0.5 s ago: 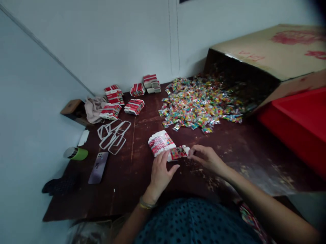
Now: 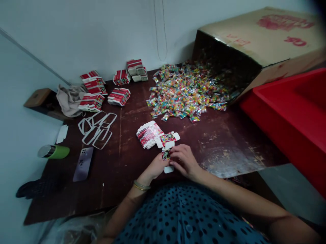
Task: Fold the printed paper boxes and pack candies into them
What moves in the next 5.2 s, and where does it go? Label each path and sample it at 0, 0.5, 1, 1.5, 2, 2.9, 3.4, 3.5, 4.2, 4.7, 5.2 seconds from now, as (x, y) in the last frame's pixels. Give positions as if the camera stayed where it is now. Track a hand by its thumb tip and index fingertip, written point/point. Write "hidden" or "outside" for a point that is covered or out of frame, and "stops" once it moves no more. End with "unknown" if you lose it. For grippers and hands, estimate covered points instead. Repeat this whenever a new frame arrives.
small printed candy box: (168, 156) (168, 158) (170, 171) (179, 172) (181, 177) (182, 178) (166, 165) (163, 163) (173, 161) (168, 157) (168, 156)
left hand: (175, 162)/(174, 154) (175, 160)/(173, 152) (179, 170)/(178, 169) (176, 169)/(175, 162) (177, 170)/(175, 158) (181, 176)/(177, 160) unknown
right hand: (172, 161)/(169, 154) (172, 153)/(168, 149) (175, 165)/(175, 167) (182, 163)/(181, 164) (182, 172)/(177, 168) (182, 178)/(177, 177) (195, 133)/(191, 128) (192, 143)/(189, 139) (174, 155)/(172, 156) (175, 152)/(172, 150) (172, 153)/(165, 151)

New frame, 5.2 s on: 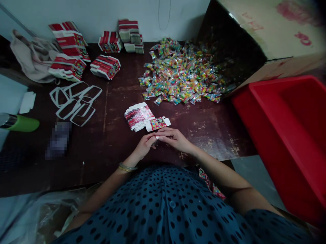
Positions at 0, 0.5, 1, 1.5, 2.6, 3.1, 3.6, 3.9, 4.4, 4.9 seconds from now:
small printed candy box: (156, 140) (182, 159) hidden hidden hidden hidden hidden hidden hidden hidden
small printed candy box: (158, 123) (158, 123) (160, 128) (159, 144) (164, 161) (162, 161) (151, 154) (167, 141) (162, 142) (166, 145)
small clear candy packet: hidden hidden hidden hidden hidden hidden (200, 104) (174, 134) hidden hidden
left hand: (157, 139)/(162, 137) (163, 143)/(165, 140) (158, 134)/(158, 126) (163, 148)/(164, 143) (162, 154)/(162, 144) (162, 160)/(160, 142) (154, 158)/(155, 152) (169, 146)/(169, 138) (168, 148)/(167, 142) (166, 146)/(168, 144)
right hand: (161, 138)/(154, 136) (179, 152)/(174, 151) (168, 130)/(169, 120) (162, 140)/(161, 137) (162, 151)/(162, 157) (164, 160)/(158, 157) (203, 107)/(204, 102) (179, 131)/(177, 129) (168, 138)/(166, 137) (166, 146)/(162, 143)

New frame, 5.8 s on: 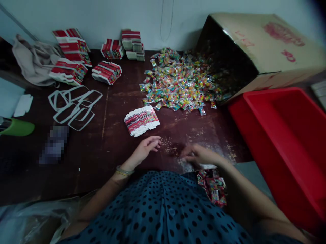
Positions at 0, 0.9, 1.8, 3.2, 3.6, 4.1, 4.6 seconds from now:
small printed candy box: hidden (156, 152) (161, 159) (164, 169) (150, 153) (157, 144) (164, 152)
small clear candy packet: (202, 112) (202, 112) (202, 112) (202, 112) (188, 121) (180, 176) hidden
left hand: (159, 142)/(162, 139) (162, 152)/(162, 150) (168, 156)/(163, 156) (163, 168)/(162, 151) (153, 158)/(152, 155) (162, 149)/(161, 144) (169, 151)/(169, 149)
right hand: (182, 159)/(179, 160) (159, 144)/(157, 139) (166, 154)/(165, 155) (168, 166)/(162, 163) (189, 130)/(189, 123) (183, 176)/(176, 171) (171, 146)/(167, 145)

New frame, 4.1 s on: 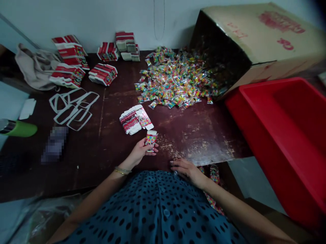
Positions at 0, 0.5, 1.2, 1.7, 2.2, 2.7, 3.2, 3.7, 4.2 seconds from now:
small printed candy box: (151, 141) (156, 148) (155, 146) (185, 165) hidden hidden hidden hidden hidden
small printed candy box: hidden hidden hidden hidden (166, 126) (156, 138) (158, 153) (161, 157) (160, 156)
fanned stack of flat printed boxes: (135, 119) (135, 119) (135, 119) (135, 119) (149, 125) (153, 125) stops
left hand: (155, 145)/(155, 141) (161, 147)/(162, 145) (155, 142)/(162, 142) (157, 139)/(159, 133) (157, 136)/(155, 122) (161, 137)/(164, 135) (167, 156)/(167, 148) (167, 162)/(168, 162) (159, 155)/(156, 143)
right hand: (176, 172)/(169, 167) (162, 142)/(159, 141) (160, 144)/(154, 139) (182, 158)/(177, 159) (163, 130)/(167, 121) (159, 147)/(157, 133) (158, 151)/(159, 147) (162, 155)/(162, 156) (166, 148)/(165, 144)

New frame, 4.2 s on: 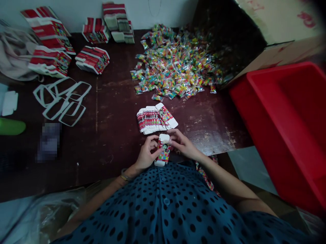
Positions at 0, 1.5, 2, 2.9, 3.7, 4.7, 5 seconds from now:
small printed candy box: (164, 151) hidden (167, 136) (159, 143) (160, 142) hidden hidden
small clear candy packet: hidden (185, 104) (175, 127) hidden hidden hidden hidden
right hand: (169, 143)/(168, 139) (191, 106)/(190, 101) (176, 130)/(177, 129) (168, 136)/(162, 134) (166, 138)/(159, 135) (169, 123)/(165, 120) (166, 121)/(160, 114)

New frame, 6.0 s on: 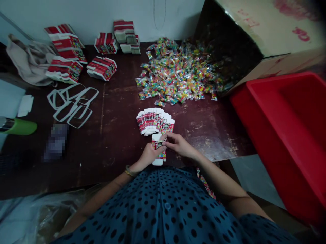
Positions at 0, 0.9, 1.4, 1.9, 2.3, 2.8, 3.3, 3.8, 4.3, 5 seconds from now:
small printed candy box: (159, 149) (157, 162) (157, 163) (158, 150) (160, 141) (159, 144) (161, 142) (163, 150) hidden hidden
small printed candy box: (169, 126) (169, 126) (169, 126) (169, 126) (169, 126) (169, 126) (169, 126) (169, 126) (166, 126) (156, 148)
small clear candy packet: (214, 97) (214, 97) (214, 97) (209, 94) (175, 132) hidden hidden hidden hidden hidden
left hand: (166, 149)/(162, 147) (155, 156)/(157, 145) (158, 159)/(159, 147) unknown
right hand: (163, 145)/(163, 142) (156, 155)/(155, 155) (158, 161)/(152, 158) (208, 95)/(207, 92) (181, 129)/(179, 126) (165, 139)/(163, 140) (162, 144)/(158, 138) (171, 148)/(165, 142) (165, 139)/(162, 133) (161, 143)/(157, 138)

